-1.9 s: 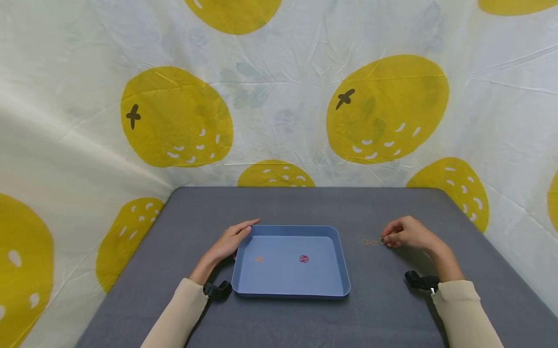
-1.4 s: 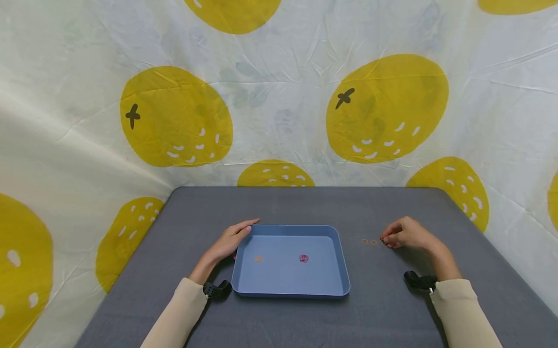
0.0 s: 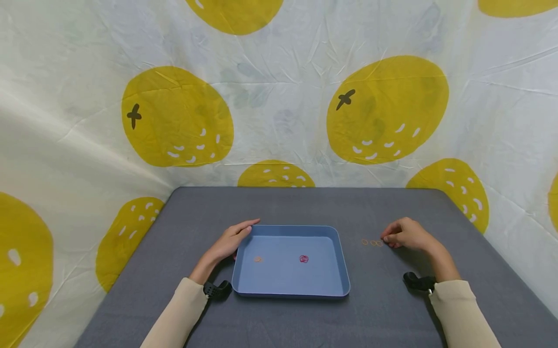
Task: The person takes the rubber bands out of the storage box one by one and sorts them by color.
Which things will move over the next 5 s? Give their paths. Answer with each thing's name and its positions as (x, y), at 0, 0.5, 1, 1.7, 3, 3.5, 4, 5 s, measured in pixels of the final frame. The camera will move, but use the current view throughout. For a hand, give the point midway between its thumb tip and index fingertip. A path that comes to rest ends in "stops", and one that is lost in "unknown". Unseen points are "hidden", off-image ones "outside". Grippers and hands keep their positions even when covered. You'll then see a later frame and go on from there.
right hand: (391, 242) (389, 238) (386, 234) (372, 230) (307, 226) (273, 243) (262, 258) (262, 259)

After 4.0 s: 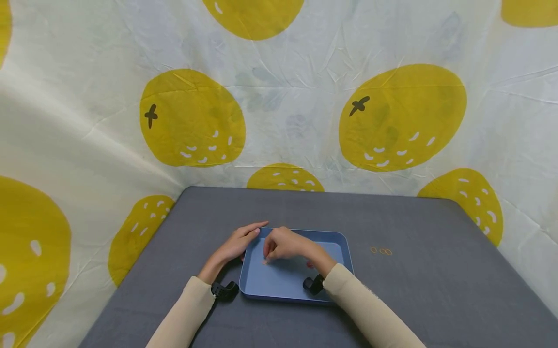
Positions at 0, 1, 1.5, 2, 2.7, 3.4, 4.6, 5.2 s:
yellow rubber band: (266, 262) (266, 262) (269, 256) (280, 248) (314, 236) (351, 237) (394, 248) (397, 253)
right hand: (270, 261) (271, 262) (274, 256) (285, 248) (321, 238) (360, 238) (404, 248) (406, 254)

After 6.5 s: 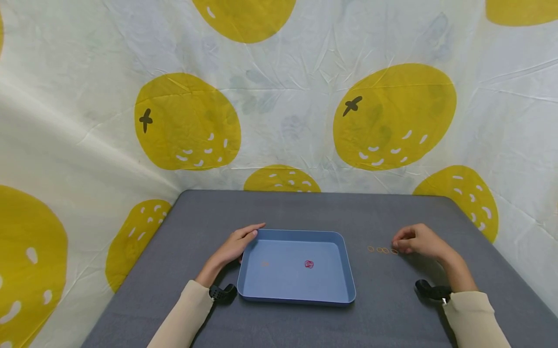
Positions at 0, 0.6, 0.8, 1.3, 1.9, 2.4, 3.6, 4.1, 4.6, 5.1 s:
yellow rubber band: (266, 264) (266, 264) (266, 264) (266, 264) (266, 264) (266, 264) (266, 264) (265, 264) (267, 261) (273, 255)
right hand: (400, 246) (390, 238) (384, 236) (358, 228) (313, 230) (285, 244) (270, 264) (270, 264) (273, 260) (278, 254)

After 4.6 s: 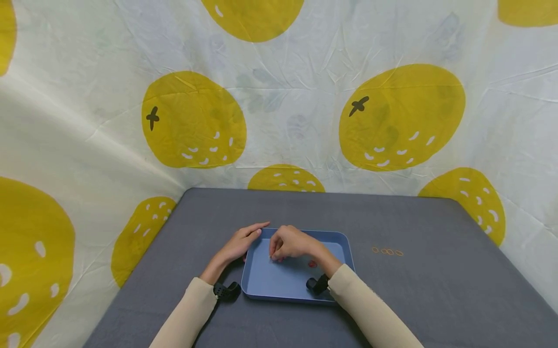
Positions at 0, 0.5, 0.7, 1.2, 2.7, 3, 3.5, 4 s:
yellow rubber band: (271, 260) (277, 254) (281, 250) (309, 237) (365, 246) stops
right hand: (277, 260) (282, 253) (287, 250) (316, 240) (372, 248) stops

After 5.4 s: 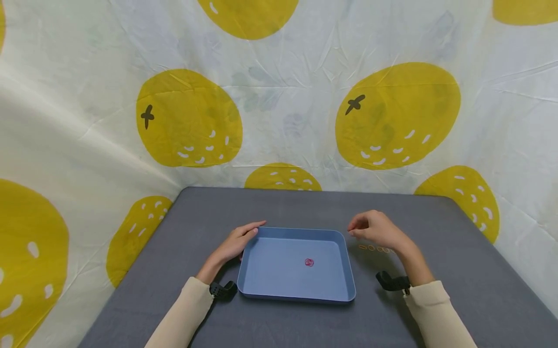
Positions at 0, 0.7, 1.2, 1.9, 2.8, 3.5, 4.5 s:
right hand: (356, 234) (334, 235) (318, 240) (310, 250) (315, 260) stops

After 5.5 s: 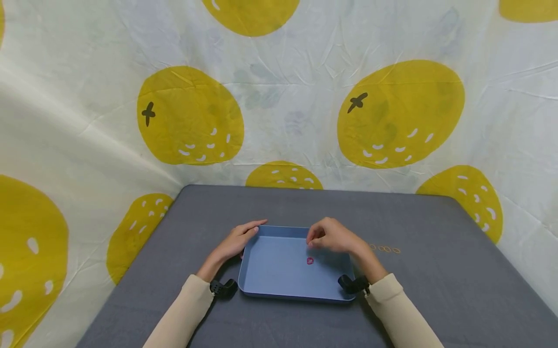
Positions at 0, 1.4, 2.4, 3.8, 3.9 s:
red rubber band: (310, 246) (331, 242) (364, 253) stops
right hand: (315, 247) (337, 243) (371, 252) stops

